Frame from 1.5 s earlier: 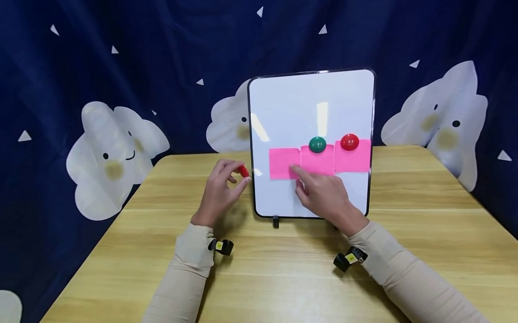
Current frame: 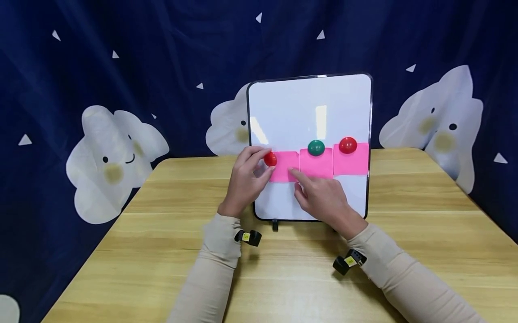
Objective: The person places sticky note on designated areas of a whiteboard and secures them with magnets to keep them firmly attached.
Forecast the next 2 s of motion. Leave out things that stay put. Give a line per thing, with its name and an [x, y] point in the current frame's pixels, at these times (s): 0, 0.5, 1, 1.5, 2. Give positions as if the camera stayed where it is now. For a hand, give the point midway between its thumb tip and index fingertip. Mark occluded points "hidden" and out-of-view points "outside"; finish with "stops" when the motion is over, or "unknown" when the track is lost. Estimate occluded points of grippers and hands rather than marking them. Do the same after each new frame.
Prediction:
red round magnet: [270, 159] [279, 153] stops
left hand: [272, 159] [280, 153] stops

